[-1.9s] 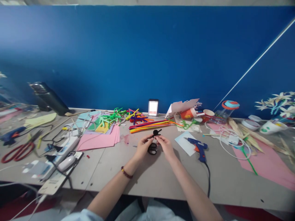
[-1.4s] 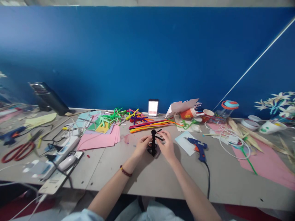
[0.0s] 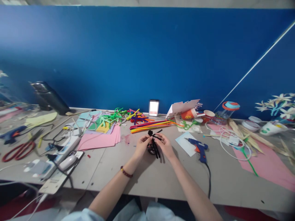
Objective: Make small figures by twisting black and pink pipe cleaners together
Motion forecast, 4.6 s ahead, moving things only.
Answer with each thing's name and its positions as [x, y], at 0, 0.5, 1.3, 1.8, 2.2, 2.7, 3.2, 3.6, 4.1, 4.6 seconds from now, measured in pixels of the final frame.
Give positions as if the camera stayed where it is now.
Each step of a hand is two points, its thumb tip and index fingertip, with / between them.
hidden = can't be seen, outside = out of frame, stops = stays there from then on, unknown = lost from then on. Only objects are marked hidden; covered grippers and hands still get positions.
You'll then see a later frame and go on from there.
black pipe cleaner figure: [153, 141] [152, 137] [150, 140] [152, 141] [152, 141] [154, 141] [155, 143] [152, 141] [152, 140] [145, 134]
left hand: [153, 137]/[151, 139] [155, 140]/[155, 139] [151, 136]/[150, 140] [153, 137]/[151, 141] [152, 136]/[152, 141] [154, 139]/[152, 140] [154, 139]/[154, 141] [152, 137]/[151, 140] [151, 136]/[150, 139] [141, 130]/[139, 133]

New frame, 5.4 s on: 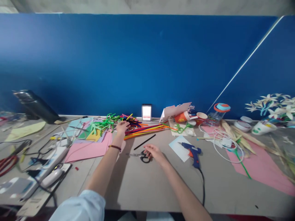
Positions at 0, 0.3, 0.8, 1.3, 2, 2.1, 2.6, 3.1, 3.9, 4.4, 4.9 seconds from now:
pink pipe cleaner: hidden hidden hidden hidden hidden hidden hidden [151, 126] [147, 111] [145, 128] [144, 127]
left hand: [129, 123]/[125, 122] [141, 136]/[141, 130] [138, 137]/[141, 136] [138, 134]/[139, 133] [137, 135]/[139, 133] [136, 134]/[138, 133] [135, 135]/[138, 133] [138, 135]/[140, 133] [137, 135]/[140, 136] [139, 136]/[140, 135] [137, 133]/[139, 133]
right hand: [145, 147]/[144, 148] [148, 147]/[147, 146] [149, 147]/[147, 147] [154, 134]/[152, 133] [156, 133]/[155, 130] [156, 133]/[155, 130] [156, 131]/[155, 132] [158, 126]/[156, 125] [155, 124]/[156, 124] [153, 130]/[152, 131] [151, 128]/[150, 129]

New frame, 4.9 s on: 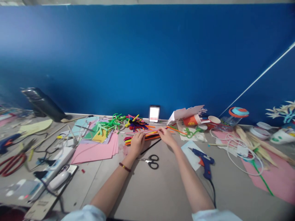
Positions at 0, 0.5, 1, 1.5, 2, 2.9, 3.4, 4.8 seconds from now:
pink pipe cleaner: [151, 130] [150, 130] hidden hidden hidden [146, 123] [150, 131] [168, 133]
pink pipe cleaner: hidden hidden [145, 128] [159, 146] [151, 144] [148, 145] [149, 150] [146, 145]
left hand: [144, 136]/[146, 135] [142, 138]/[144, 137] [134, 134]/[136, 133] [143, 142]/[144, 142] [134, 143]/[140, 134] [140, 143]/[142, 139] [144, 146]/[146, 142] [141, 144]/[143, 140]
right hand: [159, 131]/[158, 132] [159, 131]/[158, 132] [160, 132]/[159, 133] [156, 130]/[155, 130] [155, 132]/[154, 133] [158, 133]/[158, 134] [160, 139]/[161, 139] [169, 144]/[166, 142]

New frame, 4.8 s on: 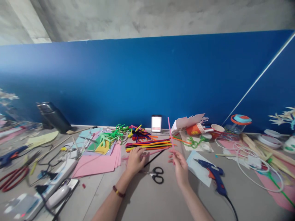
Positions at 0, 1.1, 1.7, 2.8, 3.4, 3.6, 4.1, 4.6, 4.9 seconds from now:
pink pipe cleaner: [172, 142] [150, 170] [154, 174] [145, 177] [140, 167] [141, 166] [149, 180] [152, 179] [149, 183]
pink pipe cleaner: [150, 153] [138, 161] stops
right hand: [173, 154]/[171, 152] [157, 162]/[157, 163] [159, 163]/[162, 150] [151, 176]/[149, 173] [157, 169]/[155, 171] [160, 163]/[159, 165] [161, 160]/[162, 155] [163, 157]/[164, 157] [163, 158]/[163, 158]

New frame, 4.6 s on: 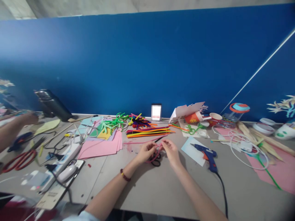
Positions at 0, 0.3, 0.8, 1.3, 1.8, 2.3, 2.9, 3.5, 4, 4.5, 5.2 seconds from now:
pink pipe cleaner: [151, 160] [148, 163] [148, 164] [146, 169] [145, 168] [144, 170] [144, 167] [159, 153] [158, 148] [159, 145] [159, 142]
left hand: [158, 147]/[158, 148] [157, 146]/[156, 147] [158, 146]/[157, 150] [157, 146]/[158, 150] [157, 145]/[159, 149] [156, 144]/[157, 148] [158, 147]/[159, 152] [160, 149]/[162, 147] [160, 151]/[157, 140] [156, 146]/[157, 143] [154, 143]/[156, 143]
right hand: [162, 142]/[162, 141] [162, 142]/[162, 142] [160, 143]/[160, 143] [160, 145]/[158, 145] [160, 146]/[157, 143] [159, 145]/[156, 142] [160, 145]/[160, 146] [169, 138]/[170, 140] [170, 138]/[171, 139] [165, 140]/[165, 142] [168, 139]/[169, 141]

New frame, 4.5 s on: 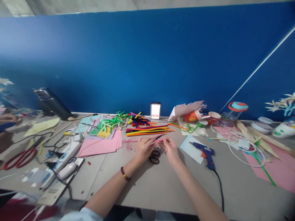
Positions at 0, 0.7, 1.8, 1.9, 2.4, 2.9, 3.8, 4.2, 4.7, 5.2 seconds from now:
pink pipe cleaner: [134, 141] [134, 141] [134, 141] [134, 141] [137, 141] [145, 135] [139, 144] [144, 143] [147, 141] [151, 134]
left hand: [155, 144]/[156, 141] [153, 141]/[154, 141] [149, 139]/[152, 140] [149, 139]/[152, 140] [144, 140]/[144, 140] [145, 137]/[147, 137] [140, 132]/[140, 130] [140, 132]/[140, 130] [144, 134]/[144, 133] [149, 135]/[150, 132]
right hand: [164, 139]/[164, 141] [167, 138]/[167, 139] [171, 136]/[171, 138] [171, 136]/[171, 138] [171, 135]/[173, 137] [167, 139]/[167, 137] [161, 141]/[160, 140] [153, 148]/[152, 150] [148, 153]/[151, 154] [149, 153]/[150, 149]

